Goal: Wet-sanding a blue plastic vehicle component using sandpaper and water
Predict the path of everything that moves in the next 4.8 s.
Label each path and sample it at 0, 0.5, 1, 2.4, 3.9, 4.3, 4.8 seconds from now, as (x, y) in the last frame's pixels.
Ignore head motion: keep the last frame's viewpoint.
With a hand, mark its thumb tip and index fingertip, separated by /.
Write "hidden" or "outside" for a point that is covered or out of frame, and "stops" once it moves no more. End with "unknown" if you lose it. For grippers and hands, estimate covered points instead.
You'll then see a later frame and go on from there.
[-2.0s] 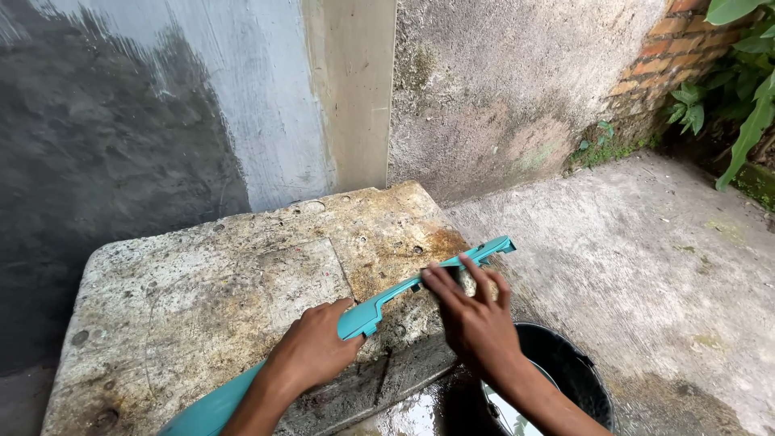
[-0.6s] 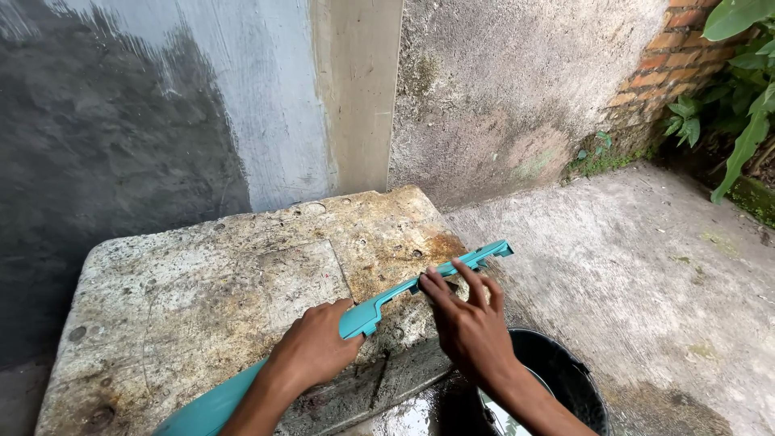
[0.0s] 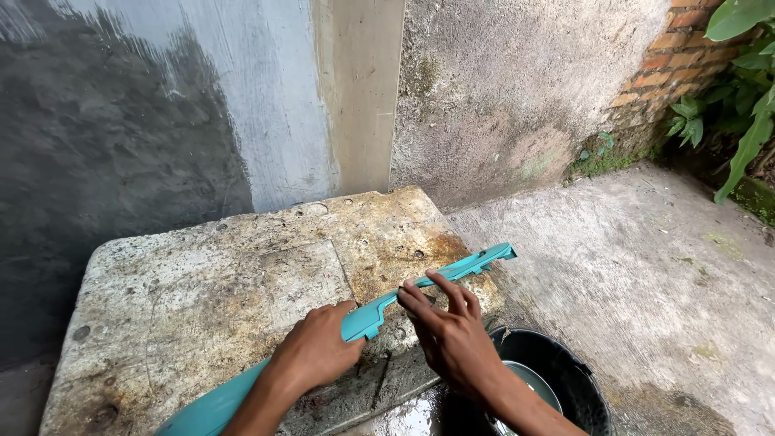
black sandpaper piece: (414, 297) (424, 292) (450, 282) (431, 281) (397, 321) (398, 321) (403, 307)
left hand: (354, 341)/(356, 335) (352, 342)/(351, 309) (351, 341)/(350, 305) (348, 334)/(355, 326) (347, 343)/(347, 308) (346, 341)/(347, 307) (348, 340)/(353, 323)
right hand: (412, 322)/(403, 292) (419, 316)/(410, 285) (446, 304)/(434, 271) (427, 308)/(411, 277) (388, 340)/(380, 311) (391, 336)/(383, 305) (399, 324)/(388, 294)

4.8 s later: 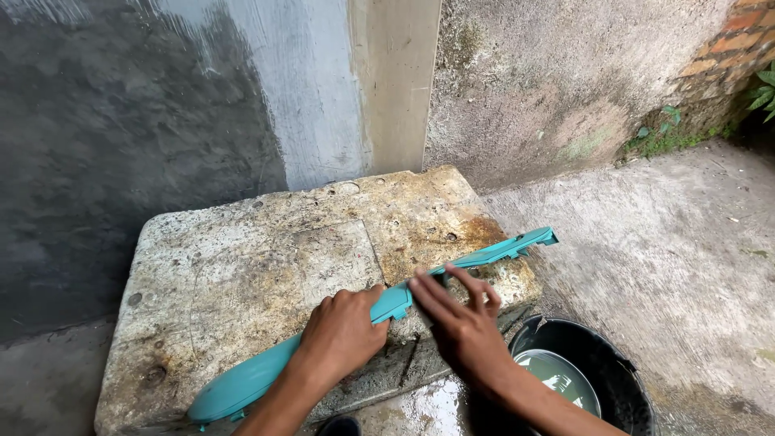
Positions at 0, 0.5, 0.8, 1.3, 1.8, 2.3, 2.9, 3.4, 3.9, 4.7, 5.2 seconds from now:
black sandpaper piece: (430, 292) (420, 305) (428, 284) (422, 288) (420, 297) (421, 293) (419, 277) (426, 276) (427, 283) (444, 275) (450, 279)
left hand: (374, 320)/(379, 304) (371, 324)/(377, 291) (369, 320)/(378, 288) (371, 322)/(377, 288) (370, 322)/(381, 300) (372, 319)/(382, 305) (372, 322)/(377, 286) (373, 322)/(378, 297) (372, 323)/(380, 298) (373, 320)/(377, 288) (373, 319)/(377, 288)
right hand: (425, 309)/(416, 278) (422, 322)/(399, 289) (425, 316)/(407, 278) (432, 319)/(402, 279) (432, 320)/(396, 283) (427, 321)/(398, 282) (425, 305)/(400, 270) (439, 307)/(405, 266) (432, 311)/(406, 270) (456, 298)/(426, 262) (451, 309)/(422, 271)

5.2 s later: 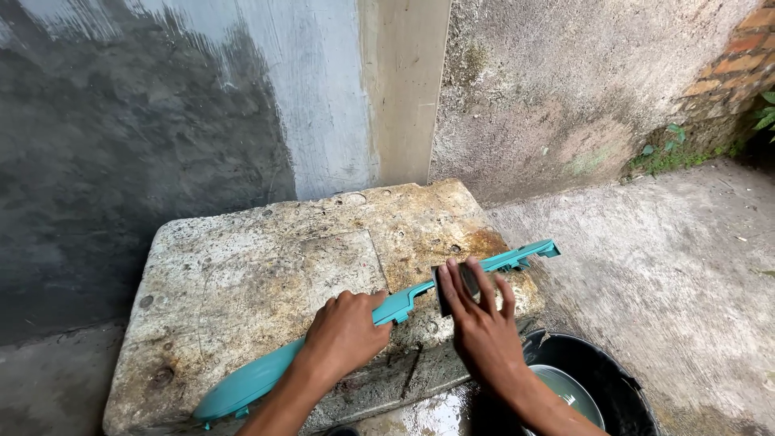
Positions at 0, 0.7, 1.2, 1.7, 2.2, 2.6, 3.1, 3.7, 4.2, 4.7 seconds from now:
black sandpaper piece: (455, 287) (433, 295) (434, 296) (433, 295) (436, 291) (436, 291) (436, 292) (430, 304) stops
left hand: (379, 325)/(383, 295) (381, 324)/(386, 300) (380, 323)/(384, 303) (378, 324)/(384, 302) (379, 325)/(384, 309) (381, 323)/(384, 311) (379, 324)/(385, 311) (377, 327)/(385, 300) stops
right hand: (456, 317)/(427, 278) (438, 319)/(415, 285) (448, 311)/(414, 293) (444, 308)/(413, 293) (443, 306)/(413, 296) (442, 303)/(415, 295) (440, 306)/(412, 297) (436, 316)/(404, 310) (433, 325)/(404, 298) (436, 327)/(403, 296)

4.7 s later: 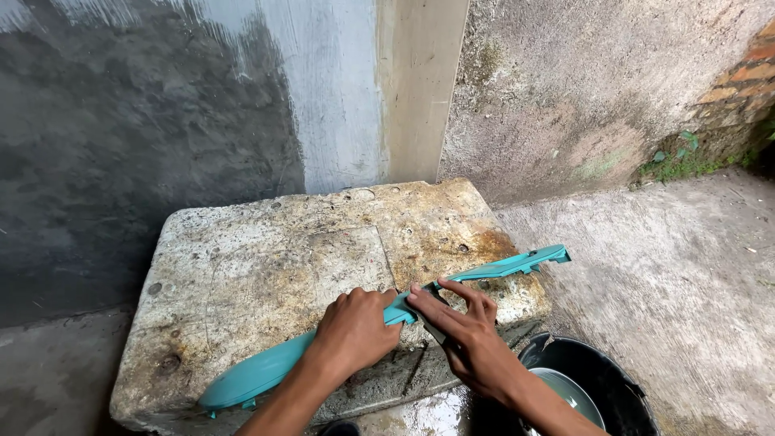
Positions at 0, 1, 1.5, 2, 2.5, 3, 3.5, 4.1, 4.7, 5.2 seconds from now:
turquoise plastic vehicle panel: (394, 311) (393, 311) (393, 310) (393, 309) (391, 308) (391, 306) (393, 304) (392, 304) (393, 307) (399, 289)
black sandpaper piece: (434, 306) (435, 301) (433, 308) (435, 302) (439, 293) (449, 285) (464, 278) (467, 278) (440, 294) (614, 273)
left hand: (384, 325)/(391, 293) (386, 321)/(394, 306) (386, 323)/(391, 298) (385, 324)/(391, 297) (388, 320)/(392, 305) (384, 321)/(388, 293) (386, 319)/(389, 292) (382, 319)/(390, 297) (382, 322)/(389, 298) (370, 302)/(389, 271)
right hand: (442, 326)/(410, 295) (447, 321)/(418, 287) (453, 324)/(413, 293) (455, 317)/(417, 288) (463, 314)/(427, 280) (465, 306)/(438, 273) (476, 303)/(453, 266) (463, 304)/(452, 269) (454, 318)/(428, 281) (622, 281)/(605, 285)

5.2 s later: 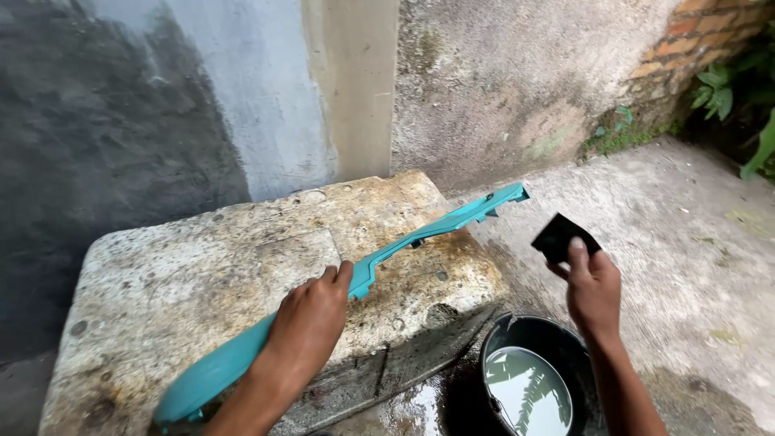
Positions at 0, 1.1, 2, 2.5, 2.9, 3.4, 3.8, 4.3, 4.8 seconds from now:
turquoise plastic vehicle panel: (355, 280) (378, 276) (422, 274) (423, 277) (422, 278) (418, 276) (417, 277) (426, 278) (427, 291)
black sandpaper piece: (563, 241) (475, 248) (542, 277) (540, 374) (539, 238) (504, 257) (559, 244) (486, 270) (479, 280)
left hand: (325, 297)/(342, 262) (364, 282)/(365, 276) (356, 298)/(368, 269) (357, 301)/(369, 273) (358, 295)/(370, 274) (359, 295)/(370, 272) (355, 297)/(370, 273) (359, 302)/(381, 276) (368, 314)/(382, 291)
right hand: (571, 248)/(557, 254) (490, 238)/(478, 248) (551, 278)/(543, 266) (552, 368)/(536, 364) (555, 221)/(525, 229) (514, 236)/(496, 249) (555, 237)/(545, 227) (488, 282)/(470, 255) (472, 288)/(460, 273)

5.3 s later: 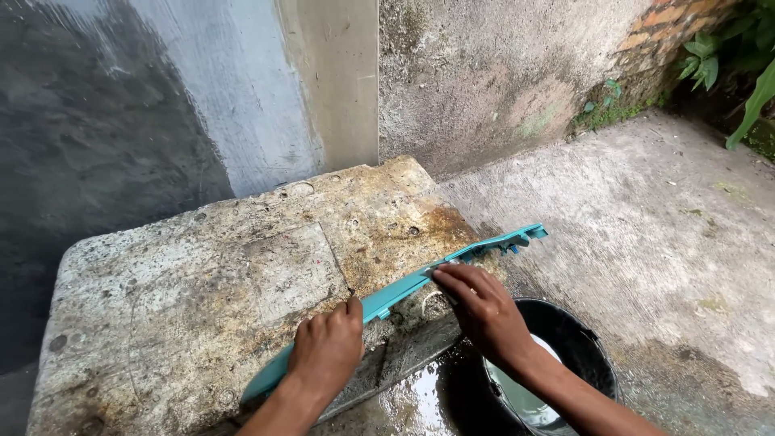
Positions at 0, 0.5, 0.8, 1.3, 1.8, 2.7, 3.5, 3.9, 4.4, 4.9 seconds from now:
black sandpaper piece: (444, 279) (425, 292) (433, 290) (432, 293) (475, 266) (448, 281) (442, 283) (443, 284) (453, 279) (464, 270)
left hand: (335, 324)/(347, 312) (347, 331)/(351, 306) (398, 338)/(375, 300) (389, 325)/(374, 303) (388, 325)/(374, 304) (390, 328)/(383, 295) stops
right hand: (445, 293)/(435, 272) (432, 310)/(419, 291) (432, 308)/(420, 289) (436, 312)/(423, 294) (471, 278)/(465, 260) (449, 297)/(436, 280) (443, 299)/(431, 283) (445, 299)/(435, 282) (456, 289)/(444, 275) (467, 282)/(454, 266)

